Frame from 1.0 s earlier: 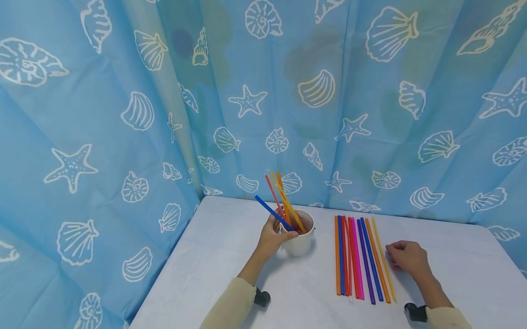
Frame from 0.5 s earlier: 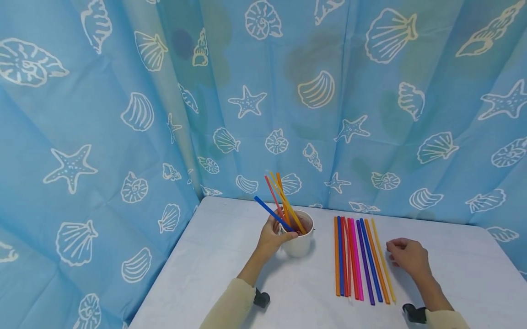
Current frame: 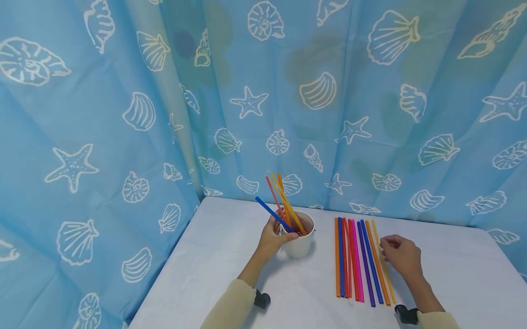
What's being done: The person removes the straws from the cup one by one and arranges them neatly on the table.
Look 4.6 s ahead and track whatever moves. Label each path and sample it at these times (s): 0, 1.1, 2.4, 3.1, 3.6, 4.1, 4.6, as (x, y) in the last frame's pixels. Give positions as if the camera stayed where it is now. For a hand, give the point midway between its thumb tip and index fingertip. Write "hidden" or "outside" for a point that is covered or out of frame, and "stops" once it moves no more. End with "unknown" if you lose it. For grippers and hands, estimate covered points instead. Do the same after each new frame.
blue straw: (278, 218) (278, 218) (278, 218) (277, 217) (278, 216) (279, 212) (291, 199)
right hand: (381, 237) (334, 217) (286, 217) (284, 220) (283, 219) (285, 213) (294, 199)

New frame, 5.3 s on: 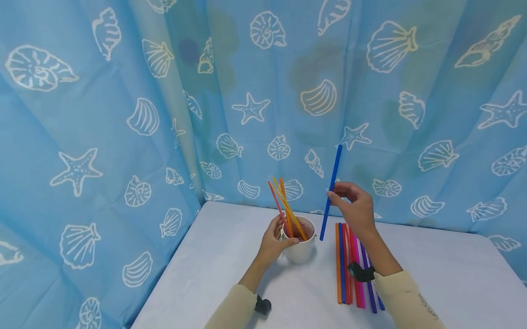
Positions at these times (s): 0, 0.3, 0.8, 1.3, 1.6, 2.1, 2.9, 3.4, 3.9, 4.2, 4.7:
blue straw: (331, 192) (349, 201) (374, 220) (390, 239) (394, 248) (394, 261) (393, 266) stops
right hand: (332, 189) (351, 195) (375, 209) (389, 225) (393, 234) (393, 246) (390, 254) stops

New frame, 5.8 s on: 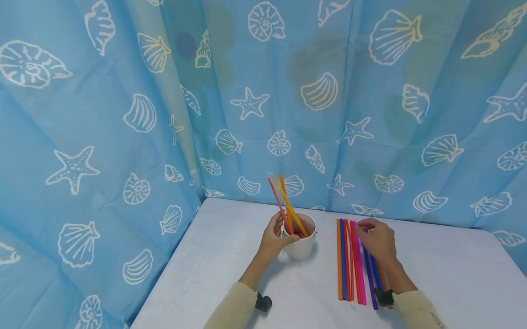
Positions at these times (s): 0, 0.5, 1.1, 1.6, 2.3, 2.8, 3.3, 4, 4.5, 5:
yellow straw: (287, 203) (287, 203) (287, 203) (287, 203) (285, 205) (288, 202) (300, 192) (334, 173) (357, 187) (381, 202)
right hand: (358, 222) (322, 211) (300, 206) (296, 207) (294, 209) (295, 206) (303, 195) (334, 179) (358, 188) (380, 201)

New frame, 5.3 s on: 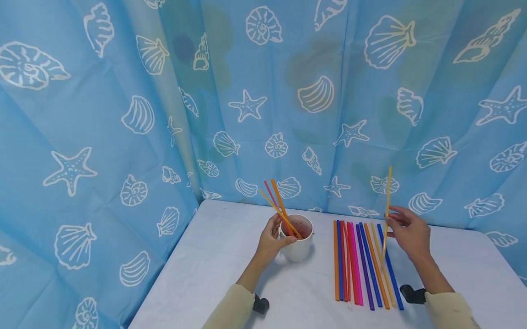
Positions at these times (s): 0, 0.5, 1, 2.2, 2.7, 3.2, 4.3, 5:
yellow straw: (387, 215) (398, 234) (401, 251) (394, 264) stops
right hand: (389, 210) (398, 227) (400, 243) (393, 257) (393, 257) (390, 246) (317, 213) (293, 215)

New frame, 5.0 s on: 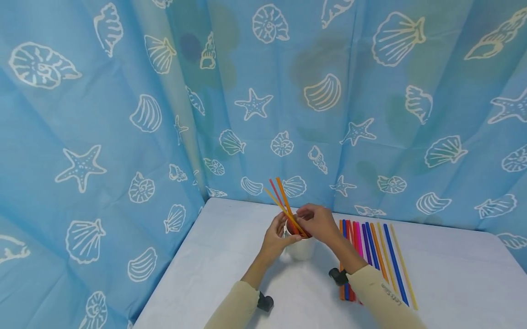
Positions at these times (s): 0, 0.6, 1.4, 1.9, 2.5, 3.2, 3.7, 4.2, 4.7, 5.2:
golden yellow straw: (287, 214) (286, 215) (285, 215) (286, 210) (307, 199) (331, 189) (351, 193) (379, 214) (406, 235) (419, 258)
right hand: (299, 214) (292, 217) (292, 218) (296, 216) (310, 203) (332, 192) (351, 196) (381, 208) (407, 227) (419, 248)

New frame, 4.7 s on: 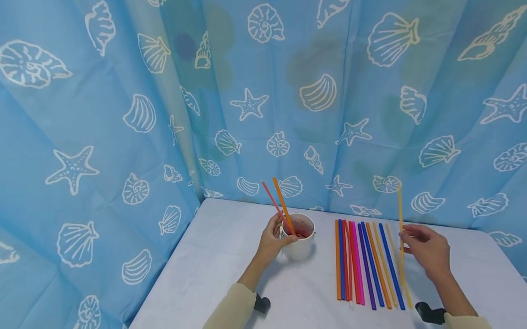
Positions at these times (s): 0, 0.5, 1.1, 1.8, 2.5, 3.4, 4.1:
golden yellow straw: (401, 234) (413, 257) (413, 265) stops
right hand: (402, 226) (414, 247) (411, 255) (410, 260) (409, 259) (410, 260) (400, 242)

